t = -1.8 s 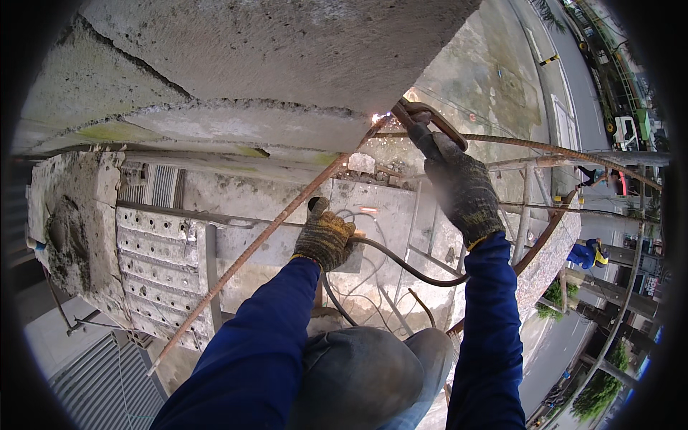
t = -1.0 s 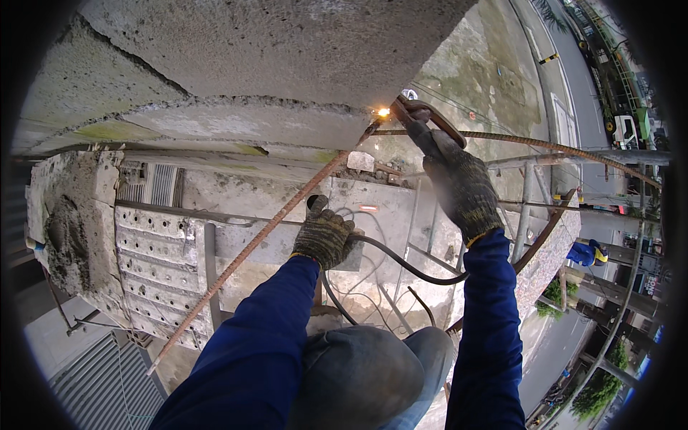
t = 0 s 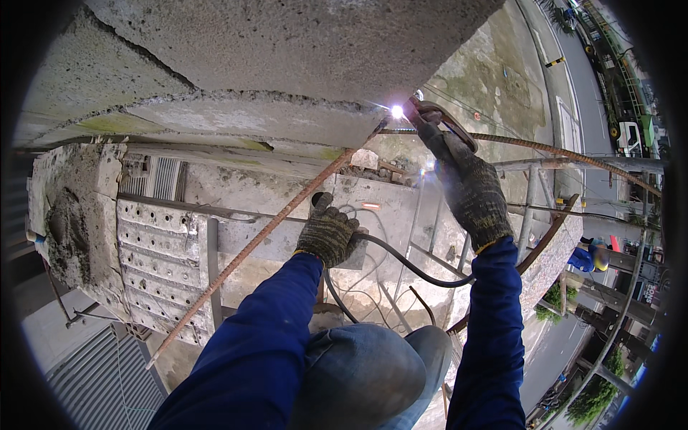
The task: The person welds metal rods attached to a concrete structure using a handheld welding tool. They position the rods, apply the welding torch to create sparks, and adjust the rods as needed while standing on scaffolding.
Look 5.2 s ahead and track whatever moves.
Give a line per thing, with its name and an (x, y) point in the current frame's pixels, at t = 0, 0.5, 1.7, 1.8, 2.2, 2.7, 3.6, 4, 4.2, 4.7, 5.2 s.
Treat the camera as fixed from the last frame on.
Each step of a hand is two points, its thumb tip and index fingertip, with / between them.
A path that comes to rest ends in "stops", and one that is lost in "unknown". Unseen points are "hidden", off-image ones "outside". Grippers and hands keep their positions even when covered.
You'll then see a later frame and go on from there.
welding electrode holder with black cable: (432, 134) (427, 134) (431, 129) (431, 128) (429, 132) (426, 130) (574, 222) (574, 301) (567, 326) (552, 341) (515, 305)
left hand: (355, 242)/(354, 227) (356, 240)/(355, 228) (354, 240)/(352, 228) (354, 240)/(352, 228) (354, 241)/(354, 226) (356, 240)/(353, 230) (359, 238)/(354, 229) (354, 236)/(352, 226) (350, 232)/(348, 222) (339, 222)/(340, 211) (362, 274)/(369, 261)
right hand: (444, 171)/(443, 143) (436, 160)/(440, 137) (444, 151)/(446, 130) (444, 151)/(446, 130) (438, 154)/(444, 132) (435, 154)/(439, 131) (536, 272)/(569, 231) (554, 327)/(554, 282) (548, 338)/(552, 293) (545, 332)/(553, 313) (494, 313)/(503, 308)

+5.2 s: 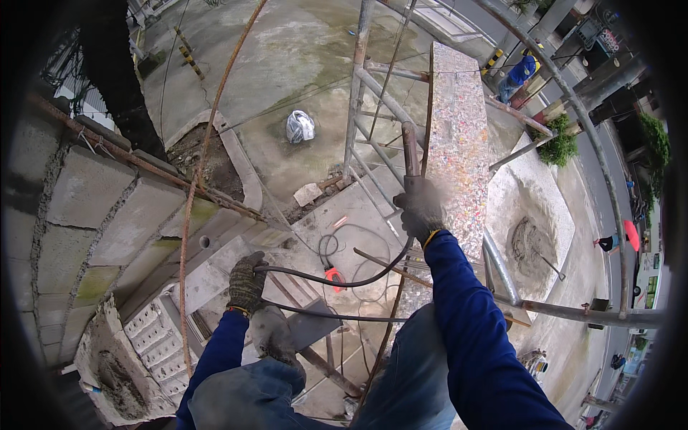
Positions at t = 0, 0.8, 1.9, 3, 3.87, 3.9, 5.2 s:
welding electrode holder with black cable: (413, 172) (389, 189) (371, 207) (372, 211) (464, 187) (470, 194) (475, 227)
left hand: (264, 267)/(262, 255) (254, 281)/(235, 262) (273, 318)/(250, 304) (277, 319)/(263, 307) (246, 275)/(247, 278) (255, 245)/(255, 248) (416, 221)/(404, 221)
right hand: (395, 199)/(409, 186) (379, 221)/(387, 216) (371, 233)/(372, 235) (373, 238)/(374, 240) (435, 204)/(424, 187) (439, 206)/(427, 188) (438, 261)/(435, 241)

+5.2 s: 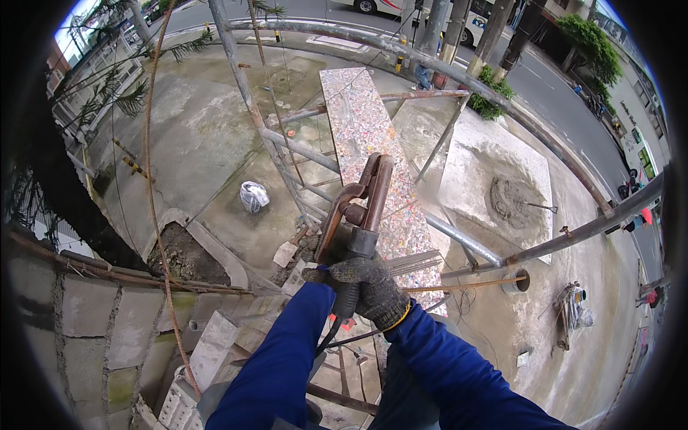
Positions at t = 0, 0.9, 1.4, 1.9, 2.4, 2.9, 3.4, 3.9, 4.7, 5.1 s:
welding electrode holder with black cable: (363, 228) (311, 227) (294, 236) (295, 240) (289, 248) (286, 248) (285, 250) (291, 245) (305, 229) (262, 260)
thin welding electrode: hidden (132, 166) (146, 175) (168, 180) (185, 180) (199, 181) (208, 184) (216, 180) (178, 181) (158, 182)
left hand: (354, 240)/(346, 244) (146, 148)/(159, 132) (161, 153)/(165, 142) (162, 158)/(171, 146) (170, 153)/(183, 142) (177, 154)/(190, 142) (183, 152)/(198, 142) (196, 158)/(207, 150) (226, 274)/(222, 274) (220, 304)/(222, 310)
right hand: (338, 271)/(334, 255) (298, 264)/(291, 240) (282, 272)/(279, 260) (284, 275)/(282, 262) (282, 284)/(281, 276) (277, 283)/(277, 279) (277, 284)/(276, 278) (282, 278)/(283, 274) (301, 231)/(301, 241) (253, 310)/(258, 281)

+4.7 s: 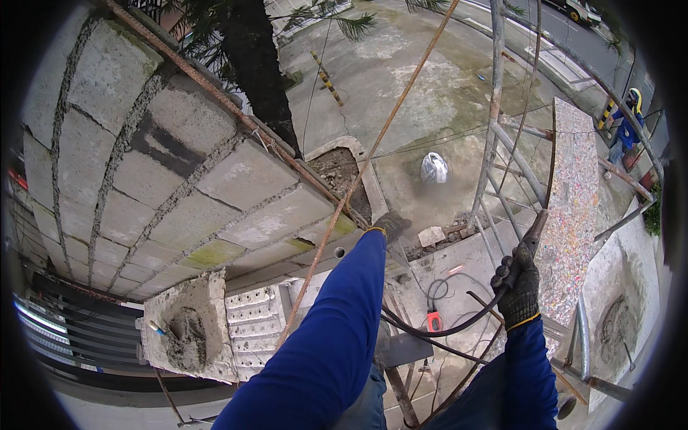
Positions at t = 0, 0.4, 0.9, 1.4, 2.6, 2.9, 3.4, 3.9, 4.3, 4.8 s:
welding electrode holder with black cable: (525, 247) (505, 257) (422, 225) (420, 232) (450, 210) (496, 224) (560, 348) outside outside (476, 360)
thick rusty rebar rod: (312, 269) (312, 269) (312, 269) (316, 273) (323, 264) (315, 251) (315, 262) (369, 317) (484, 337) (364, 268)
thin welding electrode: (457, 135) (441, 124) hidden hidden hidden (440, 86) hidden hidden hidden hidden
left hand: (409, 231)/(402, 227) (388, 252)/(381, 257) (319, 266)/(310, 268) (325, 279)/(314, 273) (324, 264)/(324, 283) (317, 262)/(318, 278) (312, 295)/(316, 304) (312, 366)/(320, 351) (327, 376)/(316, 377) (300, 332)/(294, 342)
right hand: (522, 247)/(515, 254) (466, 292)/(481, 269) (405, 243)/(413, 241) (406, 247)/(413, 251) (431, 230)/(432, 228) (462, 236)/(466, 227) (542, 352)/(539, 352) outside outside (474, 396)/(490, 378)

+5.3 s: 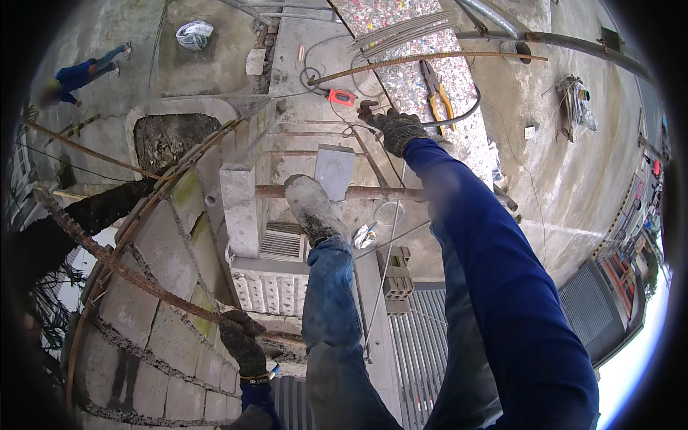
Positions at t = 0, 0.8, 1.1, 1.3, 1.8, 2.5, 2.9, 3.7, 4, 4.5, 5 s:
thick rusty rebar rod: (177, 301) (271, 332) (344, 372) outside hidden hidden hidden hidden outside outside outside
left hand: (224, 322)/(243, 320) (295, 393)/(295, 390) (334, 413)/(325, 407) outside outside outside unknown
right hand: (389, 133)/(377, 119) (316, 400)/(292, 368) outside outside unknown

